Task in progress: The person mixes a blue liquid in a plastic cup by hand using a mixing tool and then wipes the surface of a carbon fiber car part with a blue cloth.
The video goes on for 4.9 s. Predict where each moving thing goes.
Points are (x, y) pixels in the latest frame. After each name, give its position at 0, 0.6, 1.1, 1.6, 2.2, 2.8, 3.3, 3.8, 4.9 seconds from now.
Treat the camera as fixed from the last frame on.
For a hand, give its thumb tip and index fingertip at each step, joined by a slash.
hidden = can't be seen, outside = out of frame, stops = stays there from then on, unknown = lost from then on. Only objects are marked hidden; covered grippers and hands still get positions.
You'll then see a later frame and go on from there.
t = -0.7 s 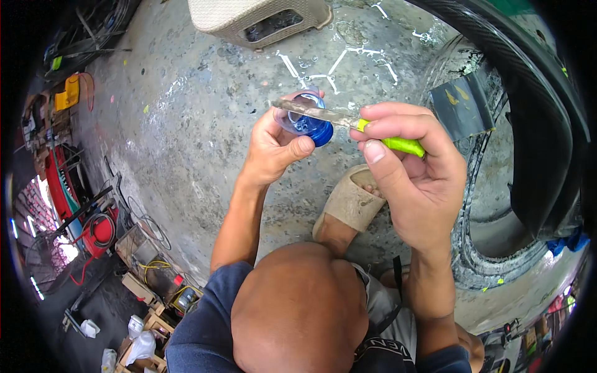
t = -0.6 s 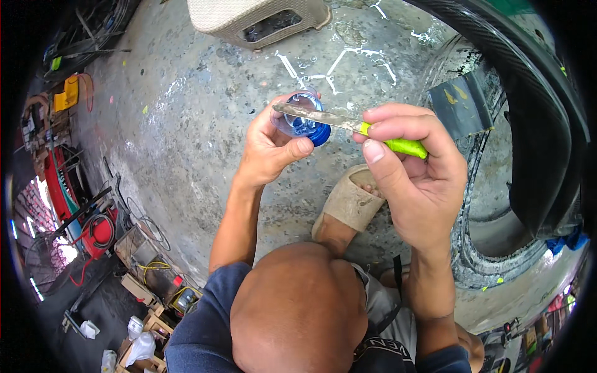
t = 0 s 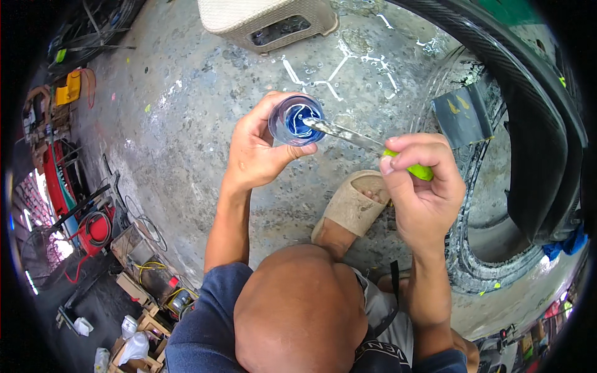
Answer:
clear plastic bottle-top cup with blue cap: (297, 120) (298, 120) (294, 120) (267, 119) (255, 116) (271, 126) (274, 129) (295, 115) (308, 121)
knife with neon green handle: (375, 146) (378, 138) (368, 137) (407, 167) (386, 180) (365, 165) (338, 174) (368, 143) (308, 129)
left hand: (320, 153)/(303, 98) (317, 151)/(304, 96) (322, 148)/(301, 96) (273, 153)/(272, 90) (251, 157)/(254, 89) (289, 169)/(256, 99) (303, 173)/(262, 101) (317, 136)/(291, 101) (313, 132)/(300, 118)
right hand: (386, 163)/(395, 162) (404, 152)/(413, 137) (390, 130)/(393, 130) (434, 167)/(440, 164) (399, 194)/(408, 180) (379, 191)/(398, 171) (352, 201)/(374, 180) (381, 164)/(397, 145) (313, 133)/(323, 133)

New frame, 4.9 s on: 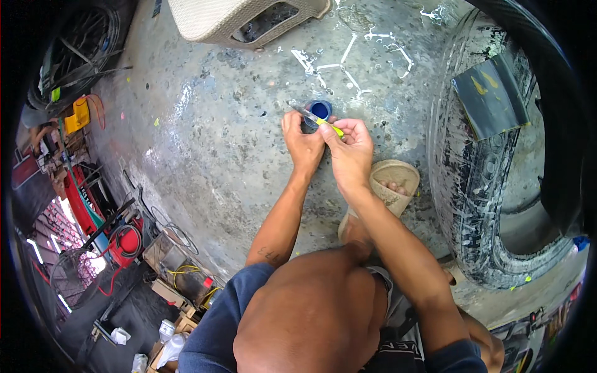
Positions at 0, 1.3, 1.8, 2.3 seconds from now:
left hand: (326, 124)/(310, 111) (324, 129)/(310, 115) (327, 126)/(308, 116) (309, 140)/(288, 128)

